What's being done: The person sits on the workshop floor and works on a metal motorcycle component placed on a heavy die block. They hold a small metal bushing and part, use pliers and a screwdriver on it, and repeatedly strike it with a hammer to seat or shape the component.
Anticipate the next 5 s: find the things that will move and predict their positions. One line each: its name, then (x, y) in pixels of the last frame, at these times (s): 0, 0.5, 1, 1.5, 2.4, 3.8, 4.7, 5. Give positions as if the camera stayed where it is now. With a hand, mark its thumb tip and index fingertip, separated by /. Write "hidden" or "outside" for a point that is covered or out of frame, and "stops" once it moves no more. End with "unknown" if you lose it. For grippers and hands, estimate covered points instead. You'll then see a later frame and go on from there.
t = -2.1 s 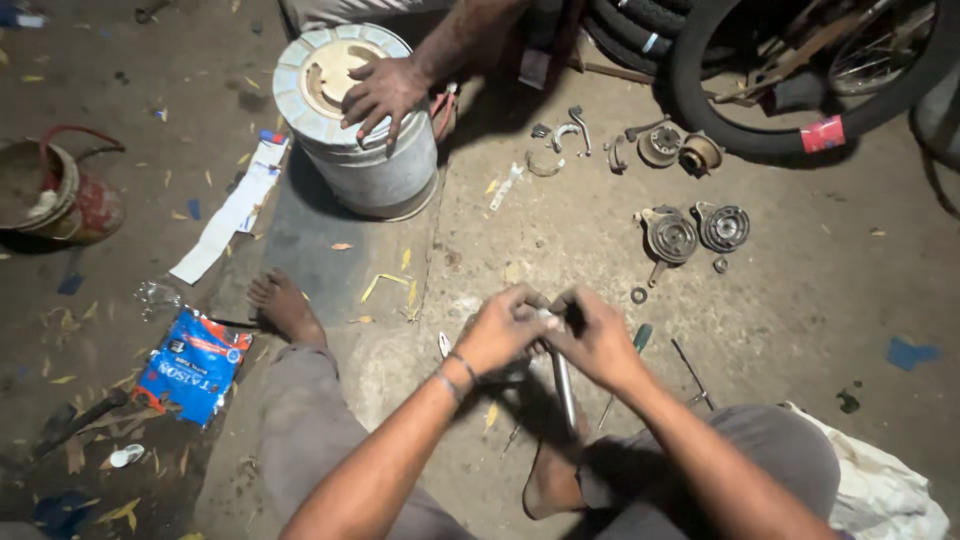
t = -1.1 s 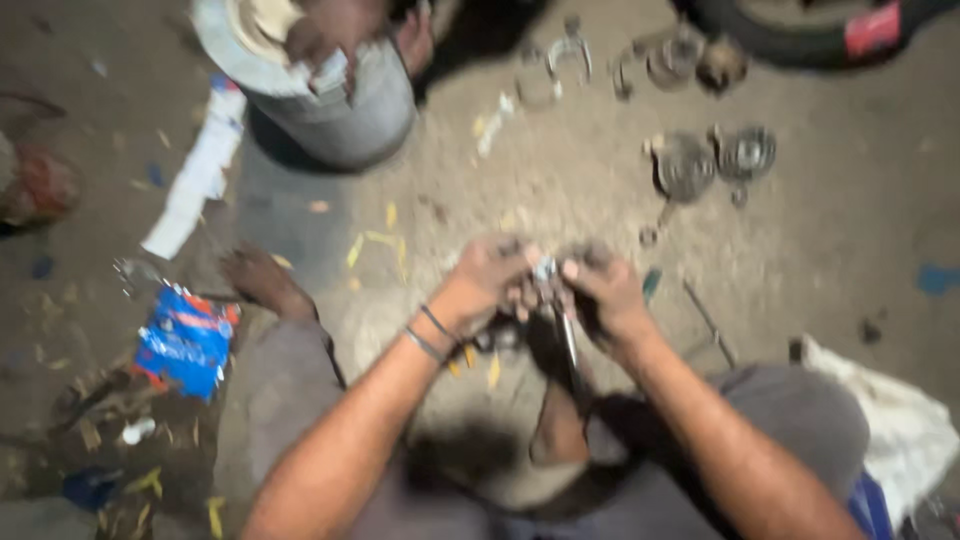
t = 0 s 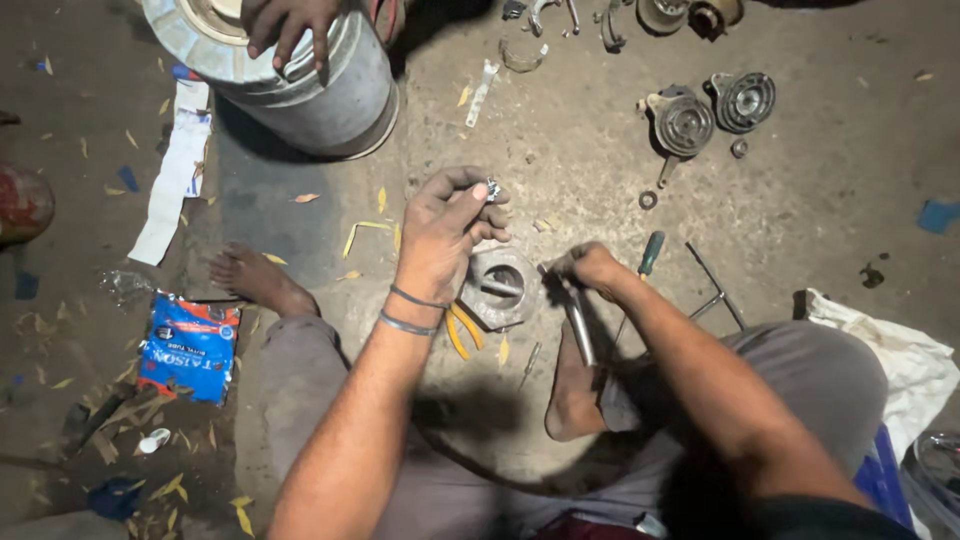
small silver metal part: (490, 191) (480, 186) (498, 191) (488, 186) (430, 155) (517, 166) (483, 268) (483, 267)
yellow-handled pliers: (459, 321) (459, 321) (459, 321) (452, 332) (459, 301) (531, 257) (458, 297) (460, 296)
steel hammer: (578, 315) (578, 315) (578, 315) (578, 315) (578, 315) (578, 315) (574, 296) (567, 275)
left hand: (481, 190)/(486, 176) (481, 202)/(486, 173) (493, 206)/(501, 179) (473, 191)/(493, 172) (409, 162)/(436, 135) (532, 246)/(518, 238) (445, 316)/(443, 308) (451, 317)/(448, 305)
right hand: (551, 262)/(546, 264) (621, 69)/(635, 52) (536, 319)/(540, 303) (446, 352)/(476, 328) (471, 324)/(473, 331) (535, 282)/(521, 297) (566, 311)/(583, 300) (550, 283)/(562, 291)

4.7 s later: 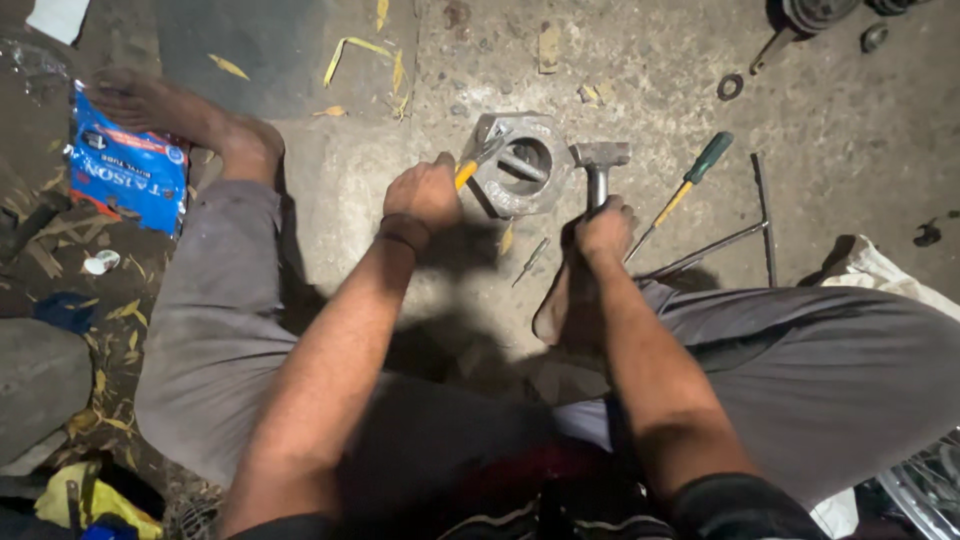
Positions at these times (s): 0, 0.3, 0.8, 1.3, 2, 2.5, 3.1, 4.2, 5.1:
small silver metal part: (502, 132) (503, 130) (508, 130) (508, 127) (511, 127) (509, 122) (536, 87) (622, 131) (606, 123)
yellow-handled pliers: (470, 166) (475, 164) (478, 165) (477, 165) (477, 167) (474, 159) (485, 122) (523, 125) (528, 152)
steel hammer: (598, 187) (601, 162) (567, 146) (565, 145) (571, 152) (573, 160) (598, 231) stops
left hand: (445, 184)/(444, 173) (452, 186)/(450, 171) (454, 174)/(452, 167) (454, 173)/(452, 167) (452, 177)/(451, 173) (455, 175)/(451, 164) (458, 147)/(458, 132) (473, 138)/(502, 71) (491, 164)/(495, 137)
right hand: (586, 205)/(609, 195) (581, 168)/(591, 180) (549, 157)/(558, 174) (547, 160)/(555, 168) (555, 157)/(565, 173) (552, 150)/(576, 122) (585, 112)/(585, 94) (619, 152)/(628, 117) (611, 135)/(609, 107)

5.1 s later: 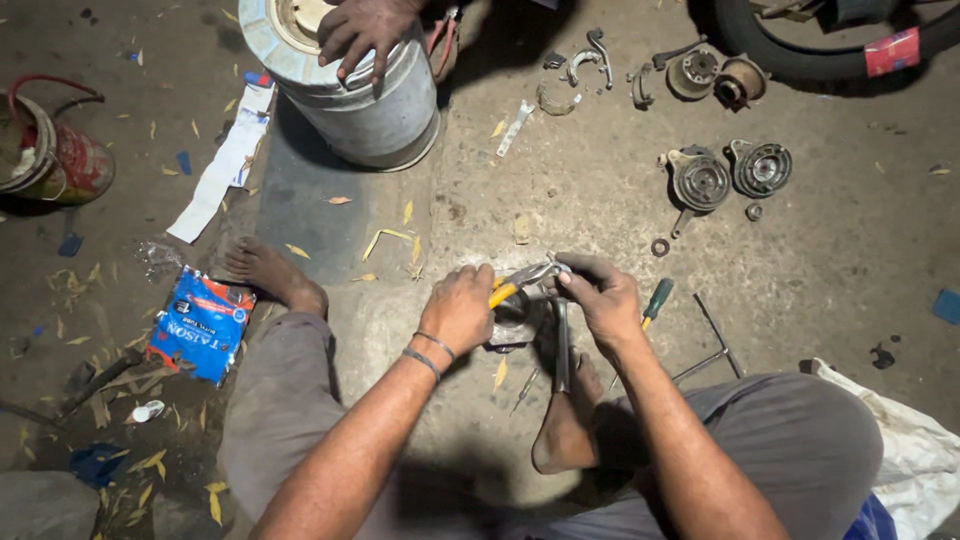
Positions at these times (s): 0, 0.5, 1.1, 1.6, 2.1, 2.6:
small silver metal part: (559, 270) (525, 280) (494, 288) (493, 285) (508, 290) hidden
yellow-handled pliers: (506, 289) (476, 303) (456, 301) (456, 301) (471, 307) (488, 361)
steel hammer: (562, 339) (562, 339) (562, 323) stops
left hand: (482, 303)/(483, 283) (456, 305)/(454, 291) (434, 304)/(433, 297) (439, 301)/(435, 296) (450, 313)/(448, 302) (469, 375)/(469, 360)
right hand: (564, 276)/(560, 260) (546, 301)/(555, 280) (549, 351)/(575, 338) (550, 339)/(568, 332) (550, 306)/(572, 297) (501, 337)/(510, 334)

